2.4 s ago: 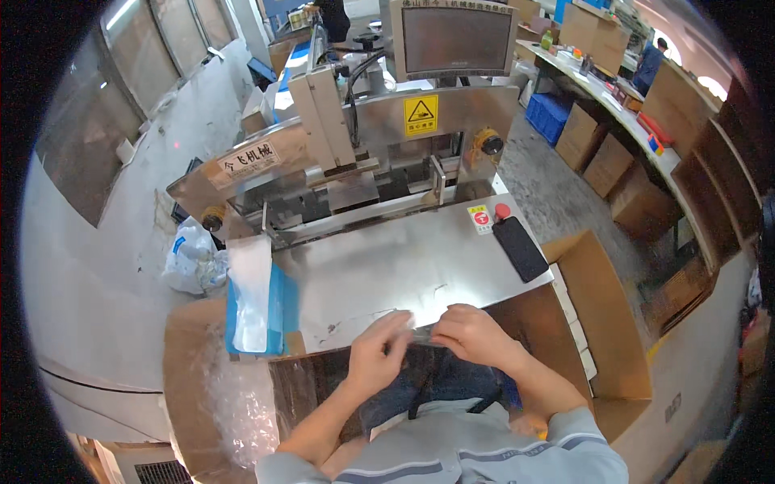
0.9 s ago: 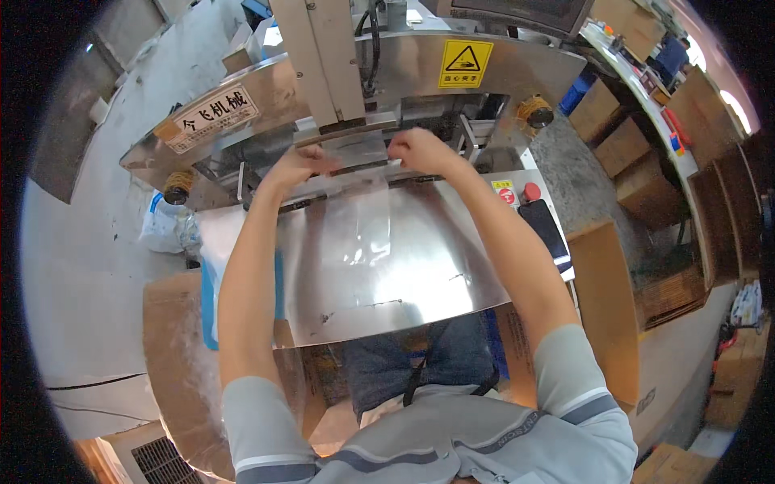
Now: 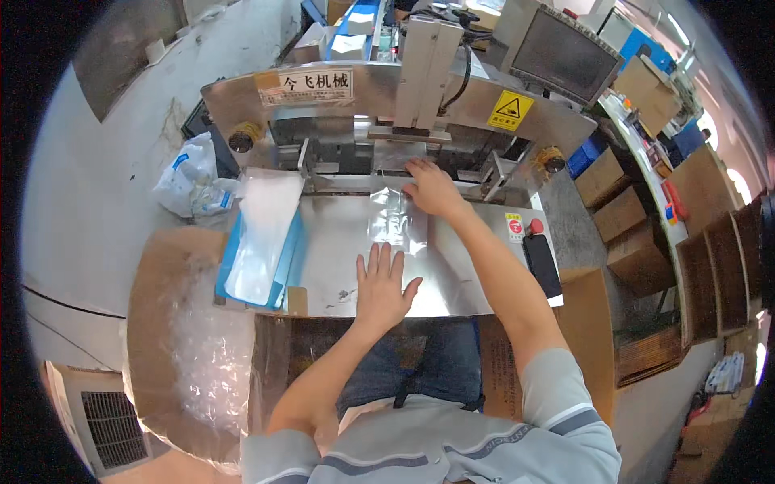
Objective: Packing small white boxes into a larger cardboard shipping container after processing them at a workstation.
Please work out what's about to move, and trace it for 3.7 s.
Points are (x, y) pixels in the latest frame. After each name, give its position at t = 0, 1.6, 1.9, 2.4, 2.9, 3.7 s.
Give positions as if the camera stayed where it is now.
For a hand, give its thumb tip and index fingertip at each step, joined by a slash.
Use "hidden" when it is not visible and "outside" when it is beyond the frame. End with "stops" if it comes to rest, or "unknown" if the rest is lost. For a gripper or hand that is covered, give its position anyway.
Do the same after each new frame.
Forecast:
small white box: hidden (398, 205) (398, 205) (411, 238) (452, 264) (552, 333)
left hand: (420, 281)/(402, 254) (402, 272)/(366, 242) (380, 212)/(354, 203) (392, 238)/(380, 226) (446, 259)/(411, 238) (413, 191)/(391, 188)
right hand: (409, 188)/(411, 167) (450, 228)/(453, 212) (437, 214)/(440, 203) (447, 253)/(455, 219) (458, 314)/(456, 282) (551, 354)/(577, 314)

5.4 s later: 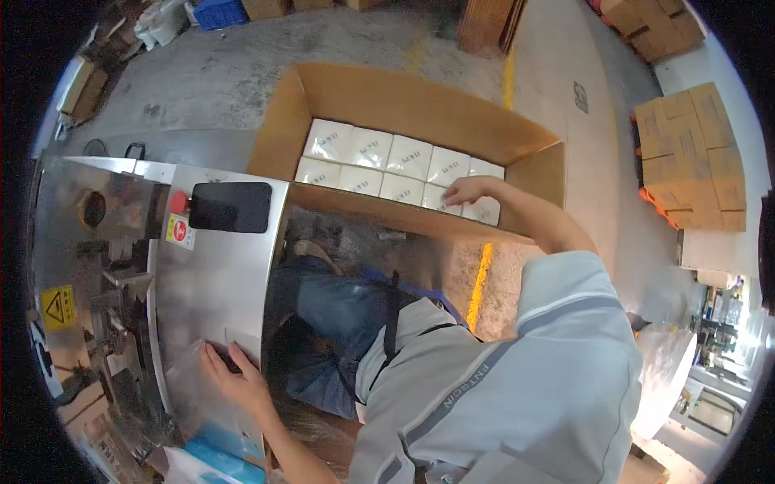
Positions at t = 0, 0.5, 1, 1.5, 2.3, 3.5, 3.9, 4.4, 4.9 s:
clear plastic bag: hidden hidden hidden (208, 421) (210, 429) (285, 393) (260, 395) (195, 339) (186, 337)
left hand: (236, 340)/(214, 337) (204, 458)/(200, 448) (216, 461)/(218, 453) (193, 433)/(195, 434) (231, 427)/(221, 424) (284, 403)/(278, 392) (257, 419)/(261, 412) (163, 345)/(166, 344) (181, 346)/(167, 345)
right hand: (466, 202)/(466, 201) (380, 199)/(380, 181) (383, 191)/(388, 165) (393, 178)/(391, 161) (247, 400)/(195, 383) (297, 384)/(292, 374) (275, 373)/(272, 364) (159, 298)/(161, 292) (168, 326)/(148, 316)

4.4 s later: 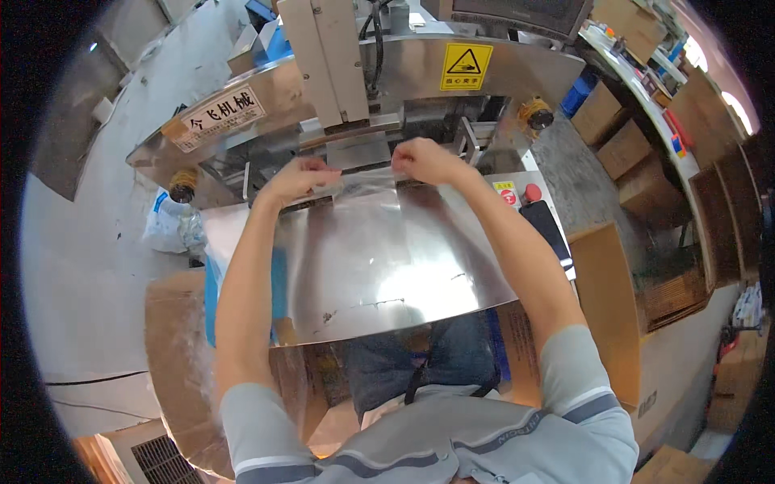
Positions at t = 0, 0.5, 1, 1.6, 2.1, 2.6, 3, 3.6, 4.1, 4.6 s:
small white box: hidden hidden hidden hidden (367, 209) (367, 209) (367, 213) (475, 295) (591, 288) (542, 264)
left hand: (342, 177)/(337, 179) (360, 205)/(349, 184) (406, 287)/(382, 263) (394, 285)/(360, 260) (378, 285)/(338, 264) (363, 263)/(327, 247) (353, 214)/(335, 215) (404, 228)/(386, 208) (393, 192)/(377, 186) (263, 279)/(268, 270)
right hand: (403, 166)/(404, 165) (374, 182)/(373, 153) (373, 183)/(372, 153) (364, 168)/(371, 142) (387, 177)/(391, 150) (416, 229)/(422, 203) (390, 226)/(397, 198) (498, 298)/(499, 253) (597, 289)/(590, 298) (539, 277)/(530, 288)

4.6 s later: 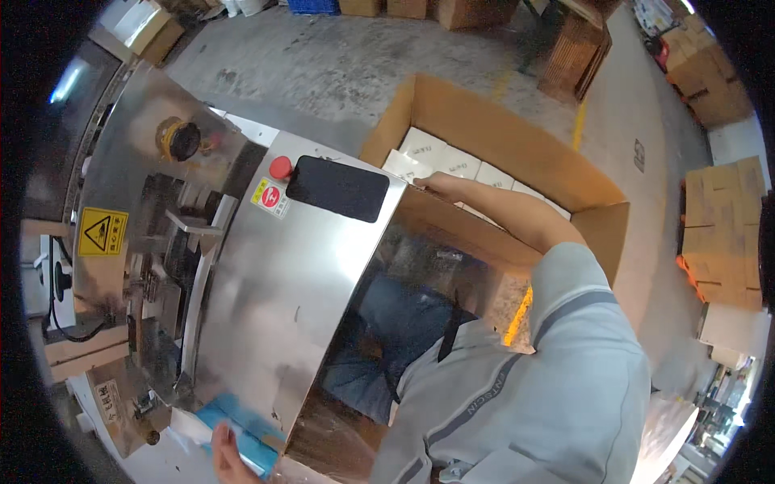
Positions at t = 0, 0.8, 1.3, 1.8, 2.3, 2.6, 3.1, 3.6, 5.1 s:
clear plastic bag: hidden hidden (217, 423) (243, 432) (350, 420) (331, 391) (300, 391) (241, 334) (216, 314)
left hand: (222, 440)/(223, 427) (213, 440)/(204, 441) (192, 437)/(193, 436) (271, 442)/(262, 435) (317, 402)/(319, 402) (330, 398)/(318, 384) (288, 404)/(290, 400) (194, 333)/(198, 333) (286, 351)/(252, 357)
right hand: (416, 180)/(421, 194) (418, 145)/(413, 137) (404, 140)/(395, 130) (294, 405)/(248, 386) (326, 403)/(322, 395) (343, 379)/(341, 369) (331, 383)/(326, 372) (213, 288)/(219, 282) (187, 301)/(175, 280)

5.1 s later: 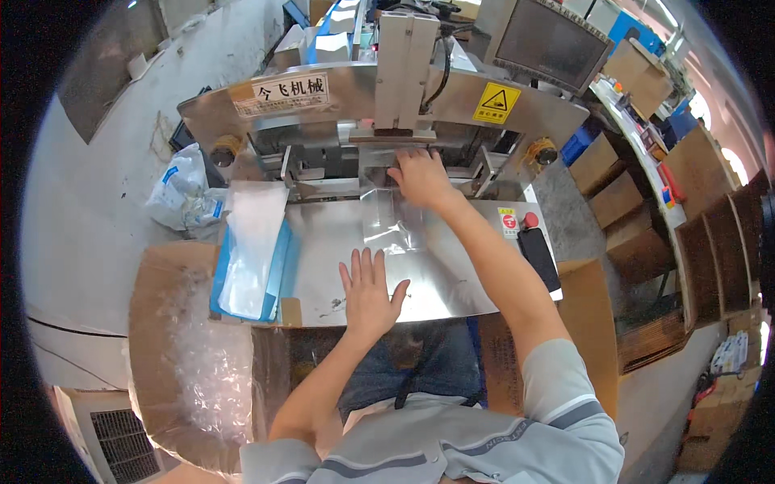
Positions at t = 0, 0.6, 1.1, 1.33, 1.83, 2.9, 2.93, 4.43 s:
small white box: hidden (393, 210) (393, 210) (392, 208) (428, 227) (567, 306) (566, 307) hidden
left hand: (409, 283)/(382, 255) (400, 277)/(359, 247) (397, 276)/(358, 245) (376, 228)/(343, 213) (426, 261)/(410, 241) (380, 210)/(370, 205) (382, 215)/(373, 209) (240, 207)/(230, 210)
right hand: (397, 173)/(406, 156) (407, 164)/(412, 154) (438, 228)/(439, 215) (423, 222)/(430, 204) (457, 226)/(452, 219) (576, 313)/(570, 319) (569, 312)/(562, 319) (590, 298)/(587, 291)

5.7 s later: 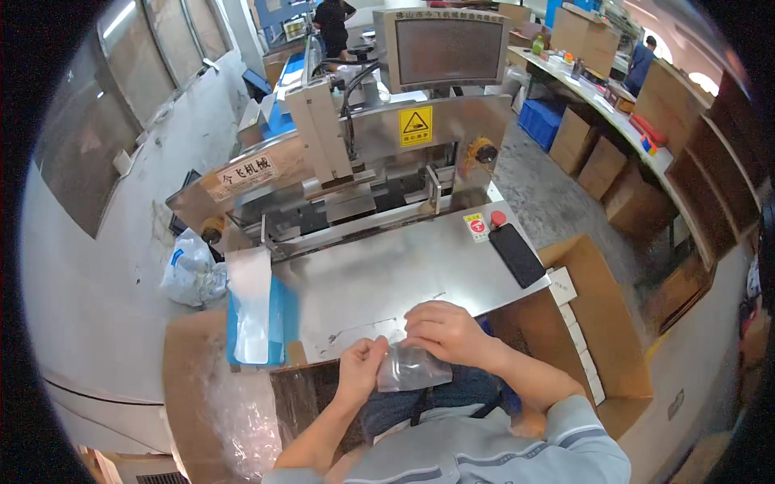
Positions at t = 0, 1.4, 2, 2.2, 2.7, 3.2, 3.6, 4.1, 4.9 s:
clear plastic bag: (412, 365) (424, 348) (378, 277) (361, 259) (363, 244) (370, 249) (369, 247) (370, 240) hidden
left hand: (390, 347)/(389, 354) (392, 349)/(390, 347) (351, 247)/(351, 251) (334, 215)/(328, 223) (379, 266)/(363, 246) (401, 308)/(379, 289) (402, 308)/(380, 289) (383, 305)/(344, 288) (372, 299)/(339, 285)
right hand: (411, 344)/(419, 335) (449, 353)/(450, 351) (402, 240)/(405, 242) (384, 209)/(386, 211) (369, 231)/(368, 207) (366, 227)/(368, 204) (364, 219)/(369, 200) (359, 205)/(365, 192) (416, 254)/(417, 237)

